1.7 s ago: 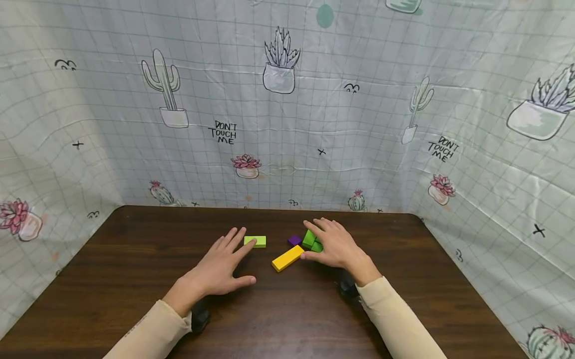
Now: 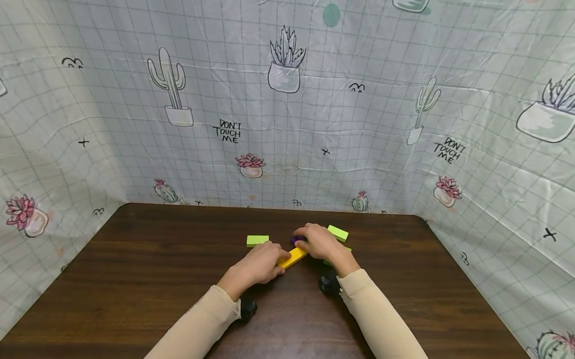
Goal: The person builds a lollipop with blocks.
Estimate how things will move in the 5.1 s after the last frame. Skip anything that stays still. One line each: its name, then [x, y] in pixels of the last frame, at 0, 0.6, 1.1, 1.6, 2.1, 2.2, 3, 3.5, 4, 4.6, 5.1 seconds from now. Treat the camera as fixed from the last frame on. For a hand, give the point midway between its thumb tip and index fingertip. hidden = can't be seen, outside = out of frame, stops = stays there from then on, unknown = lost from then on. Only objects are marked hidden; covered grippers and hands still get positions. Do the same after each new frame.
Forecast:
long yellow block: [291, 258] [286, 265] [276, 279] [274, 291] [276, 299] [276, 303] [279, 306] stops
small purple cube: [296, 240] [297, 241] [294, 247] [291, 254] [290, 262] [289, 264] [285, 274] [283, 276] stops
left hand: [290, 263] [283, 272] [273, 290] [274, 300] [279, 306] [280, 306] [283, 306] [284, 308] [285, 309] [286, 310] [285, 314]
right hand: [296, 239] [298, 240] [294, 245] [292, 250] [291, 259] [291, 261] [287, 270] [284, 274] stops

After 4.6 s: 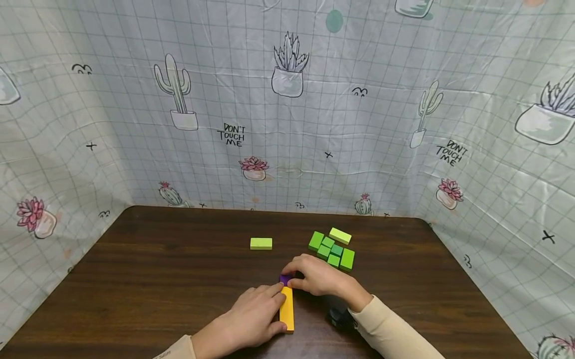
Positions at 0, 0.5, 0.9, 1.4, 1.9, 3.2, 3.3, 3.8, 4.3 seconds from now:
green rectangular block: [316, 241] [316, 241] [316, 241] [316, 241] [316, 241] [305, 260] [304, 260] [300, 261] [294, 262]
right hand: [287, 277] [288, 276] [306, 254] [318, 246] [315, 246] [306, 257] [305, 258] [303, 258] [298, 260]

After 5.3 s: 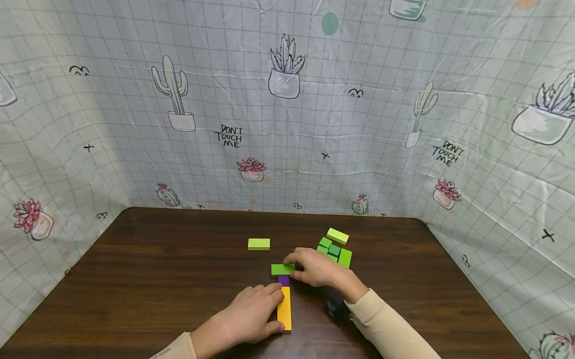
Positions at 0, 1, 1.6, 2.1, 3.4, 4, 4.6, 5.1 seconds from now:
small green cube: [322, 250] [322, 250] [322, 250] hidden [315, 254] [309, 256] [287, 256] [277, 259]
left hand: [287, 315] [290, 306] stops
right hand: [289, 268] [289, 268] [289, 269] [299, 257] [314, 254] [308, 254] [287, 254] [278, 256]

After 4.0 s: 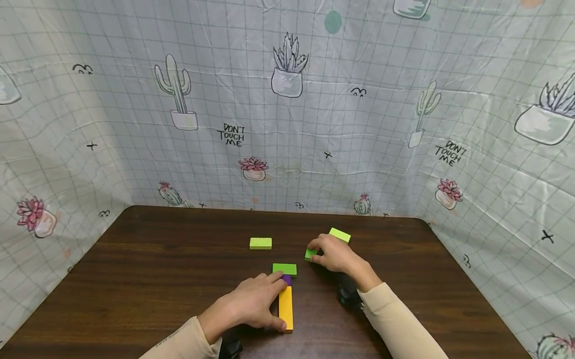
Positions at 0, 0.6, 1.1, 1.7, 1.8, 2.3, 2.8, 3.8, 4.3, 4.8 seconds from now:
small green cube: [311, 255] [289, 255] [279, 258] stops
right hand: [310, 253] [289, 253] [279, 255] [278, 256] [279, 256] [280, 255] [295, 253] [331, 261] [330, 261] [324, 259]

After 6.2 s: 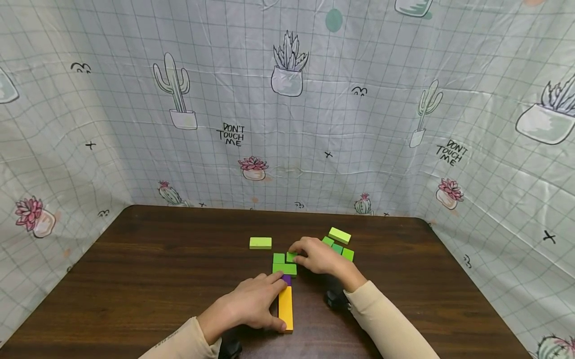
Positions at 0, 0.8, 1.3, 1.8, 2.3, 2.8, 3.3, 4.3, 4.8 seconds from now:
green rectangular block: [348, 255] [348, 255] [348, 255] [348, 255] [348, 255] [348, 258] [347, 259] [327, 269] [317, 264]
right hand: [293, 255] [292, 256] [300, 246] [322, 233] [339, 241] [343, 254] [344, 257] [330, 268] [316, 264]

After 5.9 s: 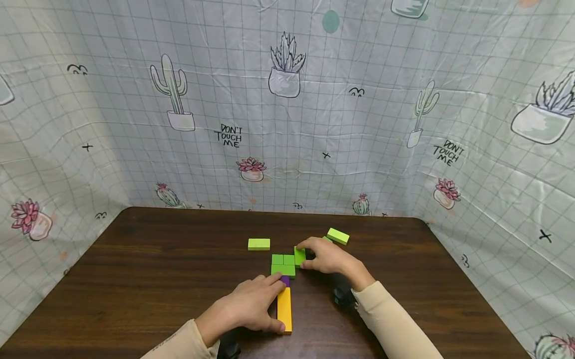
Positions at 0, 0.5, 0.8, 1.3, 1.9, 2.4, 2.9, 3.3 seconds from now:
left hand: [290, 305] [290, 305] [290, 305] [291, 305] [290, 302] [288, 295] [273, 267] [267, 252]

